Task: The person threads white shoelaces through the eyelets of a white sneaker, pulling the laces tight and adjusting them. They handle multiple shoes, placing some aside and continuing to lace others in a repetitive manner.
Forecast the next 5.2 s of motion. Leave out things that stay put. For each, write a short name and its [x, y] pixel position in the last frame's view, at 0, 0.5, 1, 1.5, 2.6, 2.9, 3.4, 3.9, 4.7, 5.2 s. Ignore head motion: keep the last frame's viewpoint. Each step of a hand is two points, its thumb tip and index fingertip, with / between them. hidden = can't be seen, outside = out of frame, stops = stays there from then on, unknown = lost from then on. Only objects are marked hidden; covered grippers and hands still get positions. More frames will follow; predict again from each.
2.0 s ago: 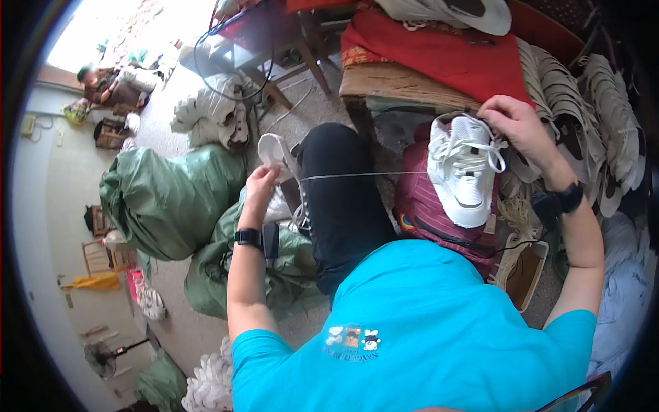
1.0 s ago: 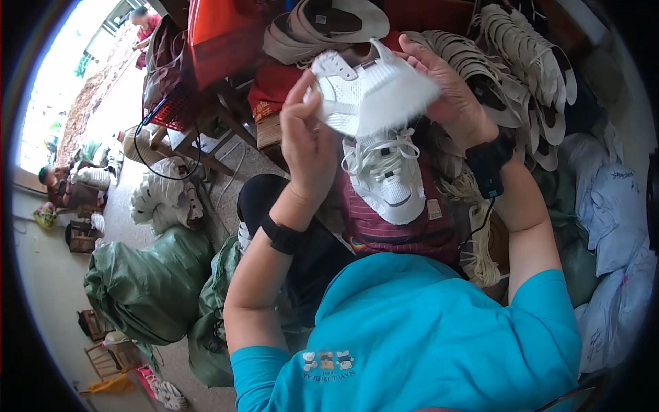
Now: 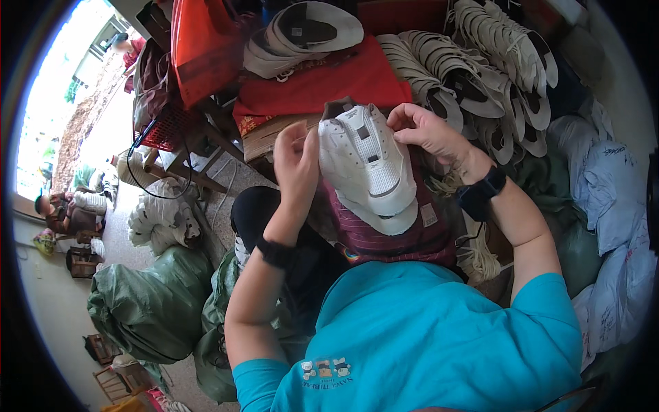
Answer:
white sneaker upper: [366, 157] [381, 174] [371, 173] [370, 172] [381, 167] stops
white shoelace: hidden hidden hidden hidden [413, 183] [406, 173] [382, 173] [384, 168] stops
left hand: [313, 135]/[303, 127] [357, 142]/[334, 132] [353, 146]/[321, 134] [350, 147]/[320, 135] [364, 216]/[367, 220] [369, 194]/[372, 197] [375, 171]/[377, 184] [378, 178]/[369, 166] [382, 187]/[378, 170] [383, 187]/[372, 172]
right hand: [396, 136]/[388, 125] [368, 125]/[367, 114] [459, 169]/[454, 171] [475, 231]/[480, 234] [457, 166]/[454, 166] [454, 143]/[449, 137] [398, 165]/[395, 162] [402, 162]/[399, 159] [394, 168]/[396, 166] [395, 169]/[399, 165]

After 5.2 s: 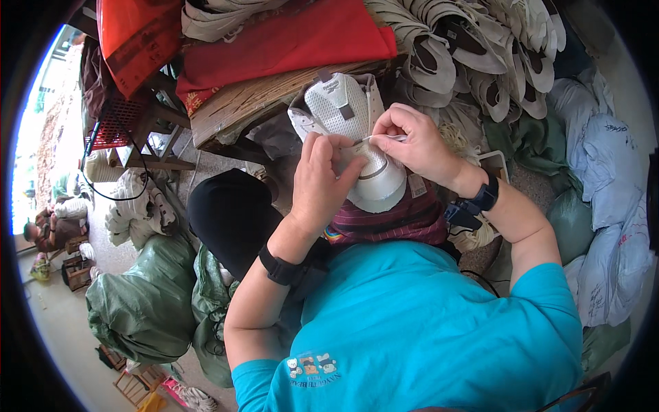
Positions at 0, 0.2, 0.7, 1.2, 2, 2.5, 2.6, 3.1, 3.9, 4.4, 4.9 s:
white shoelace: [366, 139] [363, 139] [356, 145] [354, 146] [347, 145] [354, 141] stops
left hand: [361, 163]/[346, 145] [360, 162]/[344, 145] [362, 162]/[346, 144] [350, 155]/[346, 147] [143, 293]/[142, 293] [159, 183]/[176, 168] [218, 156]/[237, 147] [336, 159]/[341, 177] [335, 161]/[344, 176] [331, 147]/[340, 168] [340, 155]/[335, 164]
right hand: [375, 140]/[380, 134] [371, 139]/[377, 134] [366, 144]/[368, 138] [368, 144]/[362, 138] [451, 141]/[452, 144] [515, 123]/[510, 117] [514, 122]/[509, 118] [389, 129]/[383, 132] [384, 127]/[383, 133] [381, 136]/[390, 143] [377, 138]/[385, 136]

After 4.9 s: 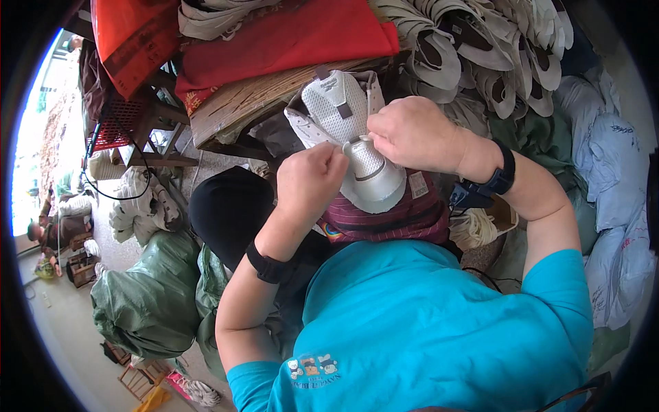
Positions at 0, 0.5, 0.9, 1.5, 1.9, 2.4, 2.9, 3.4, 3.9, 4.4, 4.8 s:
white sneaker upper: [353, 139] [352, 140] [351, 140] [354, 139] [367, 144] [366, 148] [346, 147] [346, 147] [356, 139] stops
white shoelace: [355, 140] [351, 142] [350, 142] [361, 137] [369, 133] [371, 132] [350, 132] [336, 130] [369, 85] [327, 131] [330, 139]
left hand: [341, 155]/[336, 164] [325, 155]/[330, 126] [334, 162]/[328, 144] [334, 133]/[328, 139] [356, 127]/[358, 118] [365, 127]/[365, 117] [328, 119]/[331, 111] [322, 104]/[315, 90] [352, 131]/[374, 117] [262, 116]/[286, 126] [338, 176]/[327, 172]
right hand: [379, 138]/[388, 135] [377, 147]/[385, 139] [375, 141]/[363, 113] [385, 138]/[365, 115] [381, 140]/[369, 115] [379, 137]/[385, 119] [359, 105]/[363, 114] [337, 113]/[323, 104] unknown

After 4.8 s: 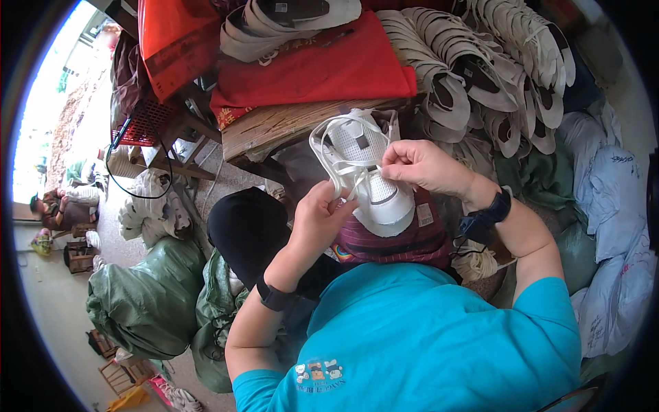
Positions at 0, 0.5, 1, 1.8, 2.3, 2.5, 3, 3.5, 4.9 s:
white shoelace: [350, 168] [360, 164] [341, 156] [314, 135] [301, 122] [330, 89] [366, 165] stops
left hand: [354, 202]/[345, 197] [336, 183]/[325, 187] [282, 115]/[306, 152] [166, 71]/[178, 163] [176, 88]/[225, 94] [158, 143]/[180, 129] [141, 204]/[143, 200] [282, 170]/[283, 156] [337, 173]/[334, 180]
right hand: [384, 171]/[387, 171] [405, 156]/[404, 167] [370, 188]/[368, 179] [377, 173]/[371, 161] [323, 124]/[307, 131] [403, 59]/[385, 58] [538, 85]/[532, 77] [425, 130]/[420, 115] [401, 153]/[393, 137]

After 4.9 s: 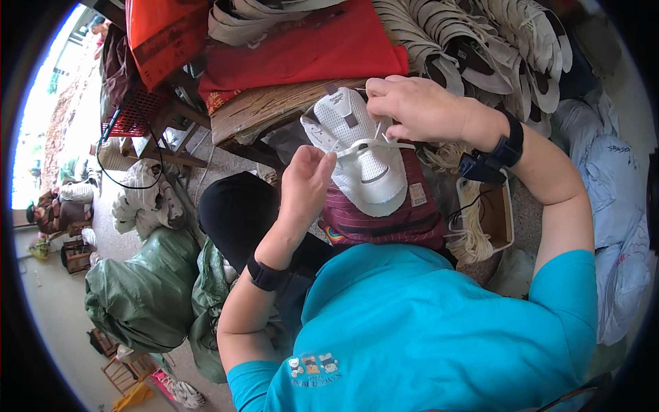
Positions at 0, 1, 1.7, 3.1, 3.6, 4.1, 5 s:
white shoelace: [361, 146] [364, 145] [362, 143] [355, 193] [370, 139] [377, 113] [355, 132]
left hand: [328, 154]/[325, 161] [337, 150]/[333, 129] [341, 127]/[337, 137] [343, 165]/[340, 157] [339, 158]/[341, 144] [302, 95]/[321, 89] [330, 149]/[325, 146]
right hand: [393, 132]/[384, 115] [393, 139]/[392, 123] [367, 116]/[373, 120] unknown

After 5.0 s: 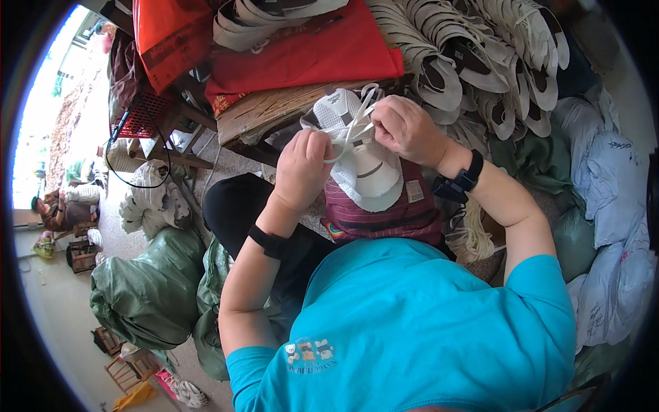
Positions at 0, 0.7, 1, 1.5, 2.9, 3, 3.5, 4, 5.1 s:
left hand: [329, 149]/[324, 146] [323, 146]/[315, 139] [209, 121]/[216, 102] [159, 165]/[157, 155] [327, 148]/[333, 157] [325, 148]/[331, 159] [326, 144]/[322, 152] [321, 148]/[317, 130] [343, 101]/[348, 117]
right hand: [380, 124]/[378, 118] [397, 96]/[390, 102] [493, 27]/[479, 17] [563, 49]/[560, 45] [409, 116]/[407, 111] [419, 111]/[409, 102] [390, 121]/[389, 121] [383, 129]/[379, 121] [362, 107]/[374, 116]

